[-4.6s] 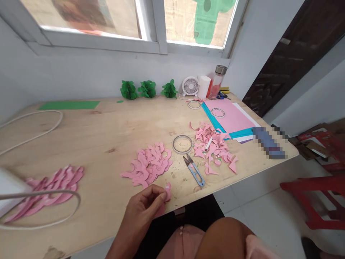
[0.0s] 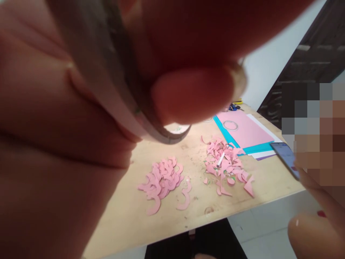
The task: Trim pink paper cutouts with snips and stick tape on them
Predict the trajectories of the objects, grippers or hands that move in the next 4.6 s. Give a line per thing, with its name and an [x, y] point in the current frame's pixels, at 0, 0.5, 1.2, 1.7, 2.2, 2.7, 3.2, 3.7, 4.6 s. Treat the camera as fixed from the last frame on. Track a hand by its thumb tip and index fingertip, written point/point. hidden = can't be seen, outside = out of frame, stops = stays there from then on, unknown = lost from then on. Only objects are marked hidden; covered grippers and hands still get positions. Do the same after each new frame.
blue-handled thread snips: hidden hidden [216, 169] [204, 183] [204, 187] [200, 185] [197, 178] [196, 175] [190, 177]
thin roll of white tape: hidden hidden [183, 166] [180, 183] [181, 188] [180, 189] [180, 189] [178, 194] [174, 190]

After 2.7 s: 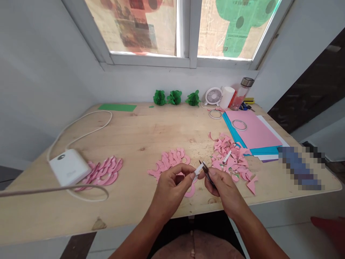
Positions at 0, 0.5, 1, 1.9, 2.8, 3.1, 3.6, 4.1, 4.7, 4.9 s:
blue-handled thread snips: [209, 178] [207, 172] [205, 169] [200, 169] [205, 174] [201, 174] stops
thin roll of white tape: [191, 178] [192, 179] [191, 183] [187, 179] [185, 180] [184, 180] [184, 181] [184, 180] [183, 176] [183, 177]
left hand: [197, 174]/[197, 177] [196, 174]/[196, 176] [197, 174]/[196, 178] [196, 173]/[195, 176] [193, 176]/[191, 179] [193, 176]/[192, 178] [192, 176]/[192, 177] [193, 177]/[193, 179] [188, 172]/[186, 174] [189, 172]/[187, 174]
right hand: [209, 169]/[199, 181] [208, 169]/[199, 180] [208, 170]/[200, 180] [203, 173]/[196, 180] [200, 176]/[197, 180] [198, 178]/[195, 183] [196, 179]/[192, 182] stops

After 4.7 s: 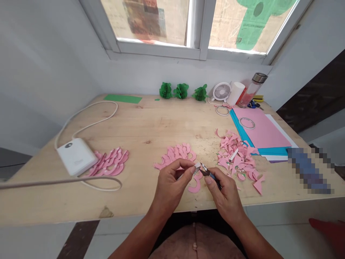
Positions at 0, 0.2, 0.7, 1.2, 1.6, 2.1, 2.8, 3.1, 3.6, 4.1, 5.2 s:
blue-handled thread snips: [210, 174] [210, 174] [207, 173] [217, 173] [243, 175] [251, 179] [235, 179] [214, 183] [207, 184] [208, 185] [221, 165]
thin roll of white tape: [191, 172] [192, 173] [193, 174] [197, 173] [215, 150] [220, 145] [224, 151] stops
small piece of white tape: hidden hidden hidden hidden [235, 166] [247, 171] [233, 174] [208, 175] [201, 178] [201, 179] [195, 179]
left hand: [198, 169]/[196, 170] [199, 168]/[196, 170] [200, 169]/[198, 171] [203, 170]/[201, 174] [221, 150]/[225, 148] [229, 152]/[235, 144] [215, 168]/[218, 167] [198, 173]/[201, 171] [194, 178]/[200, 177] [196, 178]/[199, 180] [194, 180]/[194, 181]
right hand: [205, 177]/[202, 180] [205, 177]/[201, 179] [205, 176]/[201, 180] [213, 173]/[209, 176] [238, 177]/[235, 174] [246, 179]/[243, 175] [230, 180]/[229, 176] [210, 186]/[212, 181] [203, 188]/[206, 183] [201, 189]/[205, 184] [217, 165]/[220, 161]

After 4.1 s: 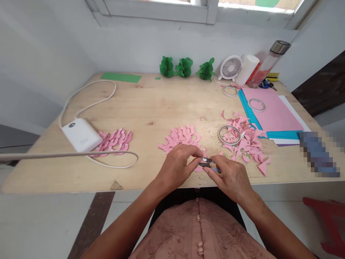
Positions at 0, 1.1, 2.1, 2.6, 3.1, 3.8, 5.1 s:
blue-handled thread snips: [212, 165] [225, 147] [225, 153] stops
small piece of white tape: [205, 160] [199, 159] [203, 161] [205, 167] [207, 168] [210, 168] [206, 164]
left hand: [200, 158]/[203, 160] [199, 160]/[198, 161] [203, 162]/[203, 162] [202, 167]/[204, 169] [196, 163]/[198, 158] [196, 159]/[200, 160] [206, 161]/[206, 166]
right hand: [205, 168]/[209, 164] [221, 147]/[225, 143] [211, 164]/[208, 164] [207, 169]/[206, 171] [209, 171]/[209, 175] [212, 170]/[212, 174] [208, 166]/[207, 169]

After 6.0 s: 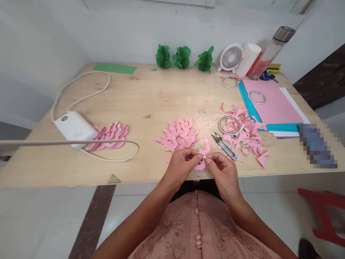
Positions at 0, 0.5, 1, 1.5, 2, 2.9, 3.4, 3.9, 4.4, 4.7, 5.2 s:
blue-handled thread snips: [224, 146] [224, 146] [224, 146] [224, 146] [224, 146] [221, 141] stops
left hand: [204, 156]/[204, 162] [204, 157]/[204, 163] [204, 159]/[203, 164] [202, 159]/[201, 163] [203, 159]/[203, 163] [202, 161]/[201, 164] stops
right hand: [206, 159]/[205, 161] [206, 160]/[205, 162] [205, 161]/[204, 163] [207, 160]/[204, 163] [205, 159]/[205, 163] [223, 138]/[221, 139] [221, 137]/[220, 139] [222, 136]/[220, 140] [218, 135]/[220, 138] [220, 135]/[220, 138] [221, 139]/[220, 139]

